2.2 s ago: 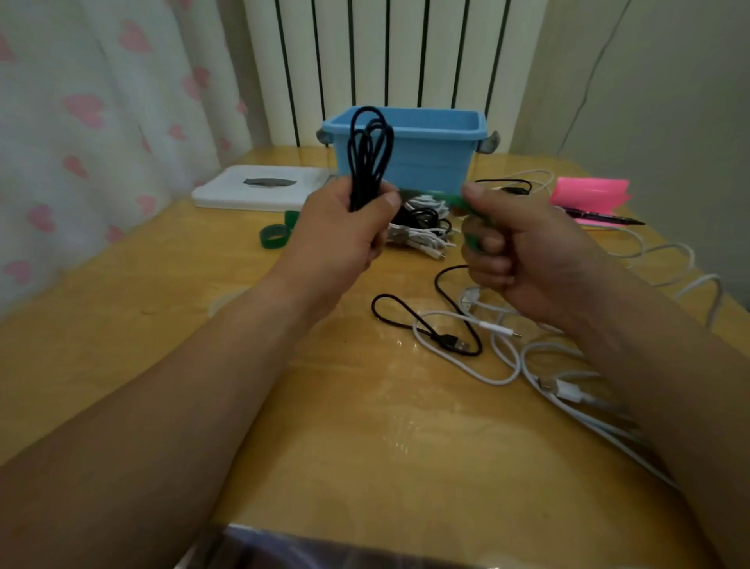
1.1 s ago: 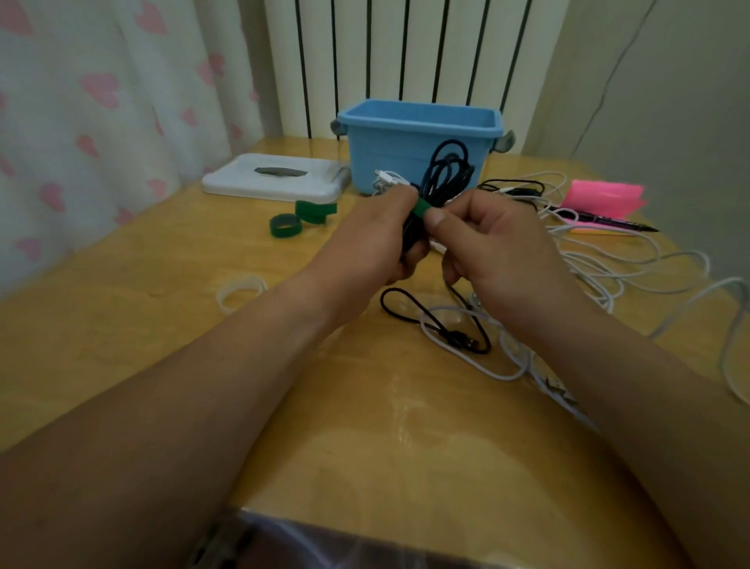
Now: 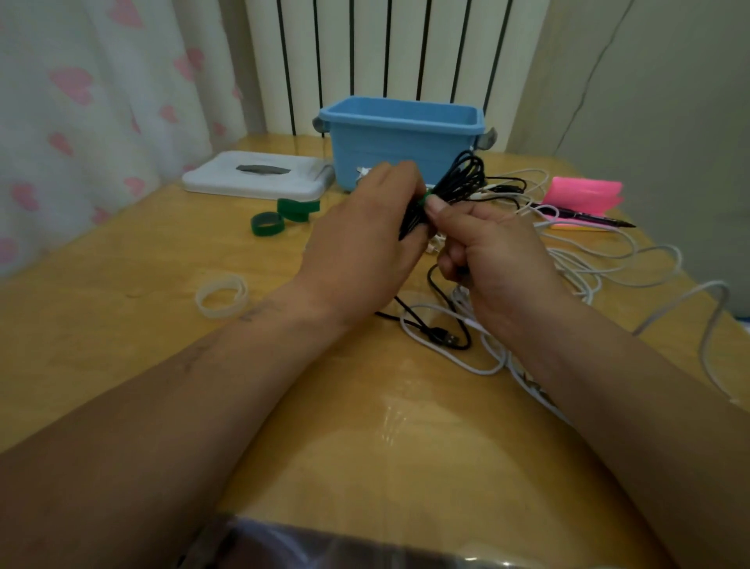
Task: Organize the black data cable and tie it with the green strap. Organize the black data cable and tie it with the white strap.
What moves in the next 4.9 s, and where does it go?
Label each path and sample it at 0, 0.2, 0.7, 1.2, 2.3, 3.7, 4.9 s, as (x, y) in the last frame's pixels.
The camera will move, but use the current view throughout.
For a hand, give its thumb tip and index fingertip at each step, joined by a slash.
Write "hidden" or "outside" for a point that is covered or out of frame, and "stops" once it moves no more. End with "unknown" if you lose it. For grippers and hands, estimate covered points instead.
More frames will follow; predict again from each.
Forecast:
black data cable: (439, 196) (438, 191) (435, 178) (430, 191) (438, 188) (360, 253) (362, 253)
green strap: (425, 202) (424, 198) (422, 190) (424, 189) (431, 189) (383, 251) (366, 256)
black data cable: (428, 321) (428, 321) (428, 321) (428, 321) (428, 321) (428, 321) (368, 193)
left hand: (428, 222)/(415, 205) (418, 208)/(414, 208) (407, 179)/(415, 213) (419, 176)/(428, 234) (435, 217)/(426, 219) (308, 150)/(335, 183) (344, 149)/(364, 152)
right hand: (427, 206)/(436, 233) (430, 202)/(431, 228) (432, 196)/(423, 212) (430, 198)/(423, 224) (439, 191)/(444, 215) (373, 226)/(389, 215) (372, 222)/(390, 256)

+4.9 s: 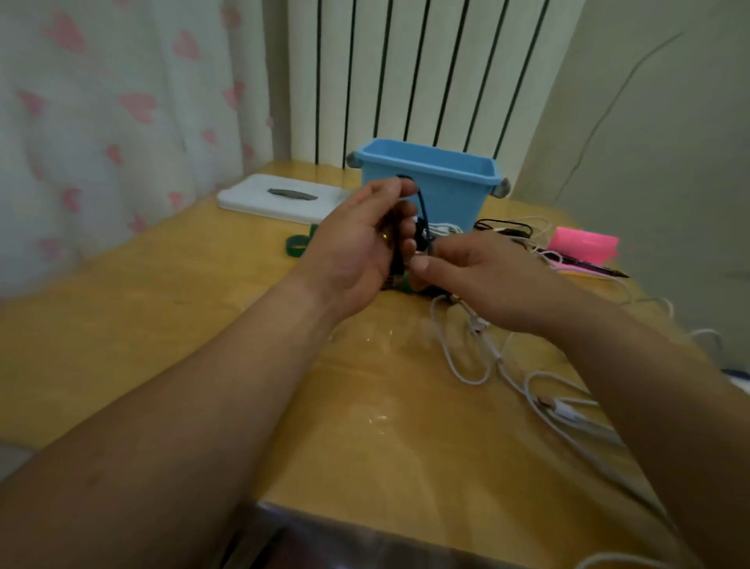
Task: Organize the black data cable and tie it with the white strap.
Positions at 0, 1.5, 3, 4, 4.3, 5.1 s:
black data cable: (408, 229) (416, 211) (435, 262) (337, 199) (415, 250) (400, 234)
left hand: (392, 190)/(410, 194) (424, 219)/(421, 251) (453, 280)/(451, 296) (361, 163)/(370, 201) (445, 280)/(432, 266) (448, 224)/(437, 247)
right hand: (414, 256)/(425, 286) (482, 233)/(474, 233) (461, 260)/(459, 244) (436, 280)/(438, 283) (462, 264)/(453, 259) (442, 261)/(437, 259)

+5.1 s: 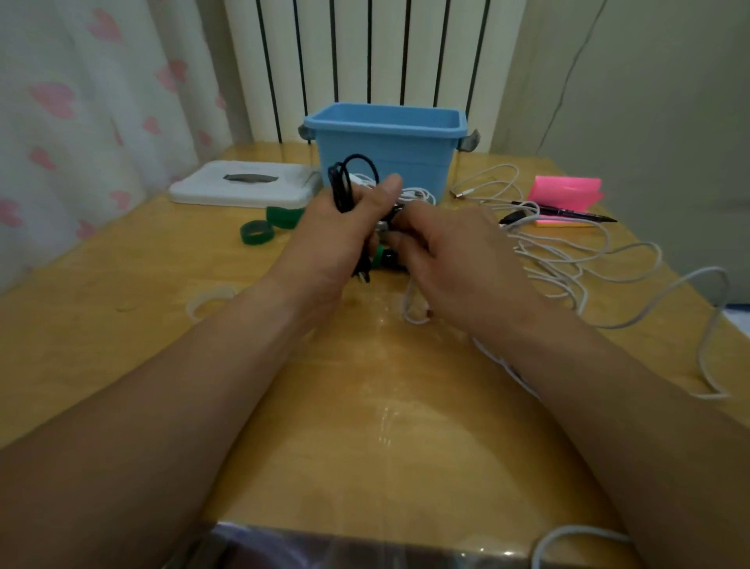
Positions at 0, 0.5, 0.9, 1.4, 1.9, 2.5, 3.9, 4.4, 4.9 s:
black data cable: (350, 205) (311, 196) (369, 219) (387, 233) (331, 197) (300, 199) (317, 208) (370, 232) (341, 212)
left hand: (396, 187)/(389, 215) (310, 144)/(334, 176) (402, 236)/(402, 239) (403, 251)/(391, 269) (372, 186)/(369, 198) (308, 150)/(322, 181) (355, 177)/(328, 206) (397, 185)/(409, 222) (335, 158)/(365, 202)
right hand: (397, 230)/(393, 229) (390, 244)/(392, 245) (412, 227)/(414, 227) (412, 231)/(400, 220) (409, 217)/(409, 227) (376, 254)/(370, 248) (432, 190)/(417, 176) (410, 188)/(406, 197) (366, 240)/(384, 227)

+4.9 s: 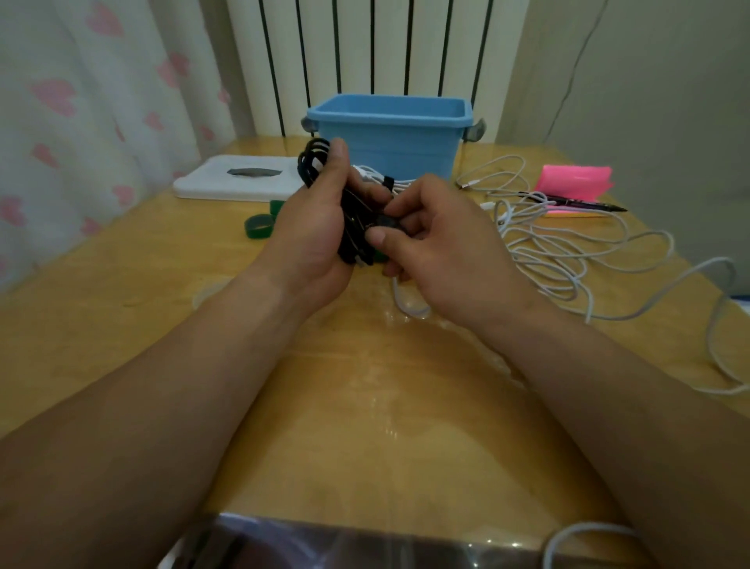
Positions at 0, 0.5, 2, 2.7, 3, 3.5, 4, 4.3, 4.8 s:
black data cable: (346, 205) (404, 211) (87, 112) (109, 118) (133, 115) (380, 178) (401, 194) (399, 185) (385, 189)
white strap: (303, 247) (303, 247) (303, 247) (303, 247) (268, 238) (413, 242) (431, 228) (417, 231) (394, 219)
left hand: (339, 150)/(370, 194) (411, 235)/(414, 265) (84, 95)/(99, 107) (104, 101)/(123, 112) (127, 94)/(153, 113) (392, 186)/(388, 216) (419, 215)/(423, 222) (405, 234)/(416, 229) (393, 213)/(411, 205)
right hand: (371, 233)/(390, 220) (374, 206)/(403, 187) (322, 220)/(328, 231) (290, 221)/(296, 226) (264, 236)/(278, 241) (401, 198)/(402, 219) (427, 186)/(429, 207) (422, 193)/(426, 212) (396, 212)/(403, 236)

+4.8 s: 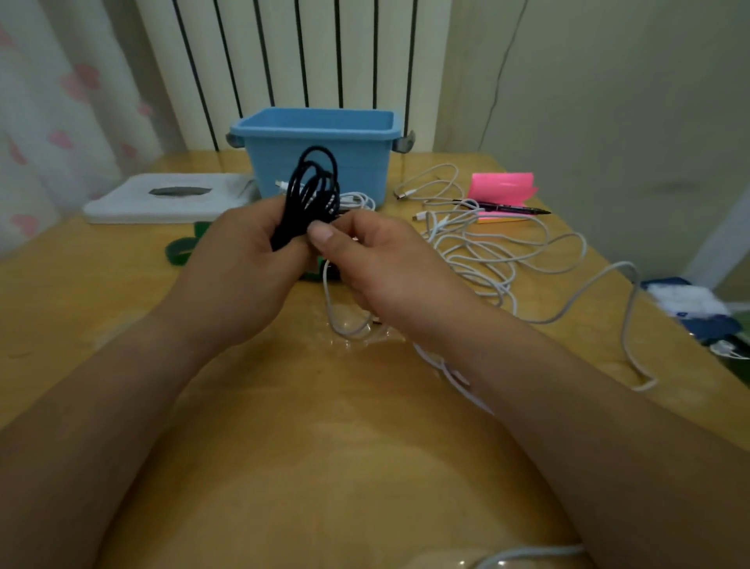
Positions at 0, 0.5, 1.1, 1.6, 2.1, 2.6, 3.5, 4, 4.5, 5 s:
black data cable: (305, 208) (303, 204) (334, 216) (321, 208) (323, 195) (323, 193) (344, 184) (330, 183) (350, 192) (342, 188)
white strap: (316, 238) (322, 232) (289, 227) (310, 222) (317, 210) (309, 209) (334, 200) (322, 199) (330, 206) (329, 196)
left hand: (316, 232)/(333, 222) (314, 233)/(324, 239) (337, 267)/(354, 272) (303, 210)/(331, 256) (298, 194)/(331, 225) (295, 195)/(330, 188) (329, 207)/(335, 220) (301, 191)/(321, 225) (326, 219)/(326, 217) (317, 200)/(322, 224)
right hand: (318, 231)/(327, 255) (330, 243)/(327, 254) (313, 226)/(322, 254) (324, 225)/(326, 248) (334, 215)/(333, 231) (322, 220)/(306, 213) (345, 208)/(345, 215) (331, 209)/(334, 216) (344, 212)/(334, 221) (343, 210)/(334, 219)

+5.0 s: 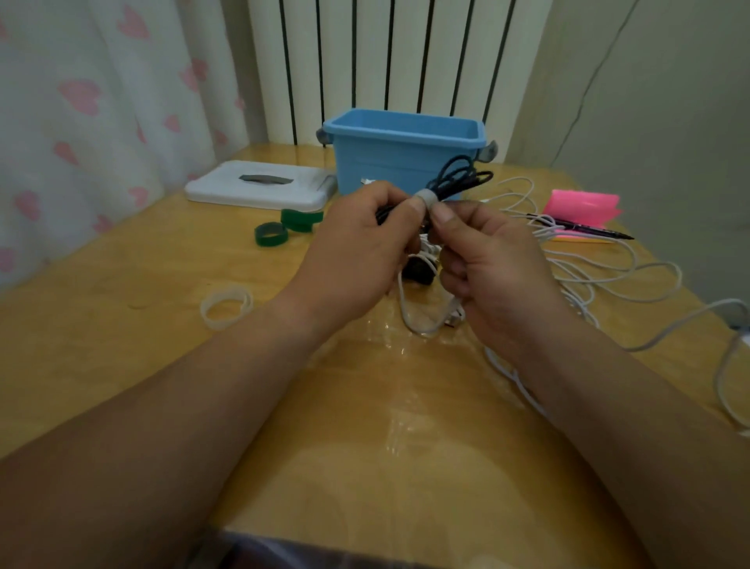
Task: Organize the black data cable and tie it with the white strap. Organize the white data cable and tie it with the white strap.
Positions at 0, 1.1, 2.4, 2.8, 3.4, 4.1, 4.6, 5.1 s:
black data cable: (438, 191) (444, 205) (454, 205) (442, 201) (450, 201) (431, 185) (386, 239) (386, 239)
white strap: (425, 198) (437, 196) (440, 201) (433, 197) (449, 191) (409, 220) (388, 236) (388, 236)
white data cable: (436, 316) (436, 316) (436, 316) (436, 316) (436, 316) (436, 316) (436, 316) (465, 311)
left hand: (413, 201)/(411, 224) (424, 203)/(435, 237) (437, 217)/(428, 211) (413, 205)/(427, 222) (419, 183)/(438, 236) (321, 165)/(331, 188) (365, 188)/(367, 214) (448, 290)/(454, 281)
right hand: (436, 213)/(427, 220) (442, 198)/(434, 219) (447, 206)/(437, 222) (435, 211)/(425, 222) (454, 183)/(437, 202) (427, 178)/(443, 192) (430, 176)/(434, 191) (517, 260)/(514, 278)

